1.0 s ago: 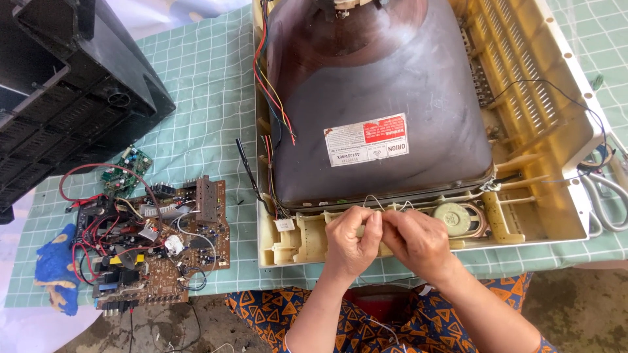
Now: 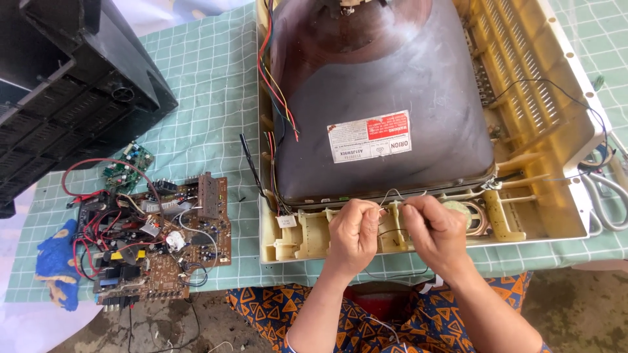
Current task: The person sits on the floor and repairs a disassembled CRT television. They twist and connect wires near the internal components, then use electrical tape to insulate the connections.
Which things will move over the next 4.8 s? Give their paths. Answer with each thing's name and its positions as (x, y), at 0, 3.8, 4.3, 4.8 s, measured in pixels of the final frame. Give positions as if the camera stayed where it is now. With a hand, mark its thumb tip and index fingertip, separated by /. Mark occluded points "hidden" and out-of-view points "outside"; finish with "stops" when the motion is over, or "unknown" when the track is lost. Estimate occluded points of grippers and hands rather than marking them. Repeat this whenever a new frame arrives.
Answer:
thin white and black speaker wires: (390, 197) (391, 185) stops
left hand: (373, 208)/(377, 221) (386, 201)/(385, 196) (389, 201)/(391, 198) (386, 205)/(387, 202)

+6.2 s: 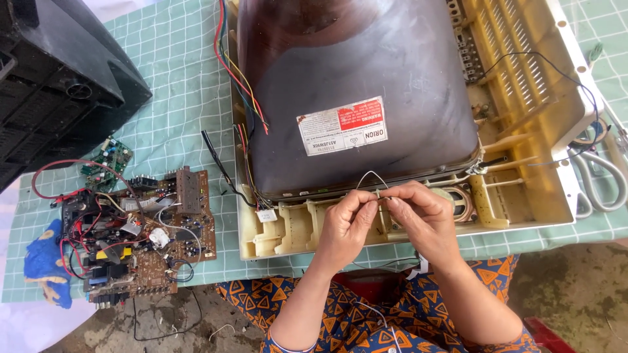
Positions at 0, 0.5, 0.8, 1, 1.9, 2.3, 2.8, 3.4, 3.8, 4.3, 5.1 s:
thin white and black speaker wires: (374, 182) (373, 184) (374, 184) (380, 184) (368, 189) (369, 188) (366, 189) (367, 191) stops
left hand: (374, 204)/(380, 210) (377, 206)/(384, 212) (372, 203)/(377, 209) (362, 198)/(369, 196) (366, 203)/(364, 227) (366, 210)/(369, 228) (348, 211)/(359, 227) (357, 214)/(364, 225) (354, 212)/(363, 218) (358, 214)/(359, 219) (382, 227)/(376, 218)
right hand: (387, 200)/(380, 195) (386, 204)/(382, 203) (385, 204)/(381, 207) (399, 197)/(393, 199) (372, 209)/(371, 206) (378, 209)/(376, 207) (386, 209)/(373, 217) (375, 211)/(368, 211) (370, 216)/(368, 214) (364, 221)/(365, 216) (378, 210)/(376, 212)

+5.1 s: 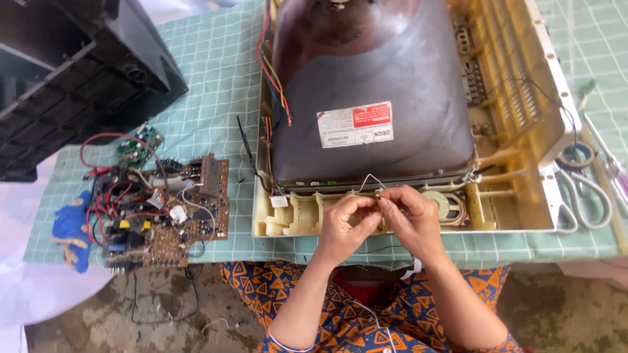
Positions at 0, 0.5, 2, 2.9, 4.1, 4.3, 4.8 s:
left hand: (382, 214)/(378, 206) (365, 206)/(368, 205) (362, 203)/(366, 200) (372, 207)/(360, 212) (357, 200)/(365, 210) (354, 200)/(363, 210) (356, 195)/(365, 197)
right hand: (380, 199)/(378, 201) (375, 202)/(374, 203) (377, 203)/(375, 205) (370, 212)/(368, 207) (386, 200)/(383, 200) (387, 196)/(381, 195) (381, 200)/(370, 205)

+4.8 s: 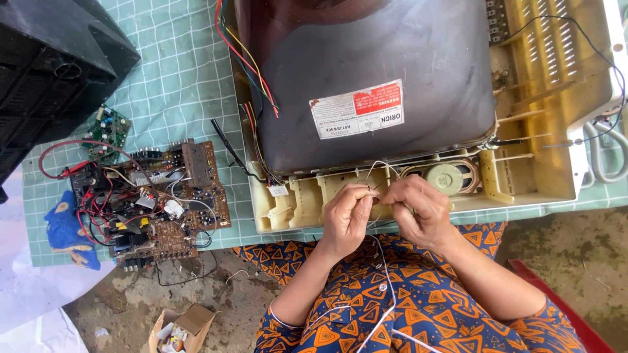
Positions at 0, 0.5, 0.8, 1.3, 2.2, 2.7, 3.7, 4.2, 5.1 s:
left hand: (367, 195)/(377, 195) (370, 197)/(377, 197) (369, 195)/(374, 193) (366, 197)/(369, 192) (373, 196)/(376, 204) (372, 197)/(374, 206) (375, 201)/(373, 214) (372, 197)/(370, 196) (373, 196)/(373, 195)
right hand: (394, 194)/(382, 201) (387, 196)/(379, 197) (388, 194)/(381, 194) (373, 202)/(372, 205) (384, 196)/(386, 197) (383, 195)/(380, 195) (382, 198)/(379, 202) (379, 200)/(378, 200) (375, 200)/(377, 199)

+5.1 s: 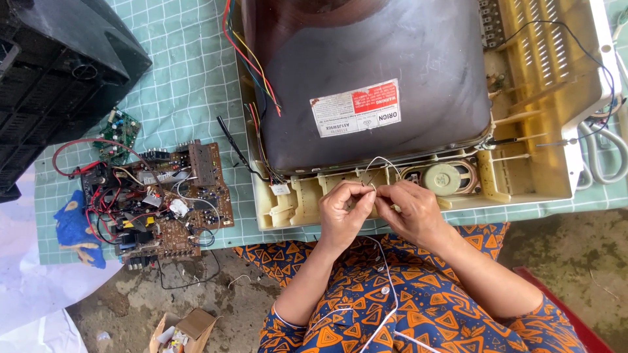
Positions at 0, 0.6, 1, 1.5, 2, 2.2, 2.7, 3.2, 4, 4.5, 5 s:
right hand: (375, 196)/(376, 195) (382, 191)/(379, 190) (384, 188)/(383, 189) (391, 185)/(384, 186) (393, 185)/(388, 187) (393, 181)/(383, 184) (382, 187)/(380, 189) (383, 187)/(379, 190) (384, 189)/(381, 191) (382, 189)/(377, 194) (379, 189)/(375, 188)

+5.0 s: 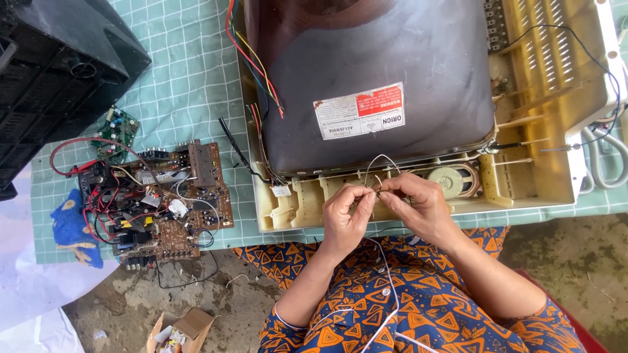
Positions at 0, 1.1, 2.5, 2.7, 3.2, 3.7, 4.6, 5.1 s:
thin white and black speaker wires: (379, 171) (391, 165) (380, 183) (366, 203) (345, 229) (349, 233) (351, 239) (353, 240)
left hand: (372, 192)/(374, 195) (382, 193)/(381, 184) (365, 210)/(373, 207) (349, 229)/(353, 223) (330, 257)/(330, 250) (329, 260)/(331, 255) (328, 270)/(330, 269) (338, 275)/(340, 269)
right hand: (381, 192)/(378, 191) (390, 193)/(390, 189) (374, 212)/(372, 211) (358, 233)/(357, 230) (337, 253)/(340, 253) (341, 255)/(343, 258) (342, 265)/(344, 269) (349, 264)/(352, 263)

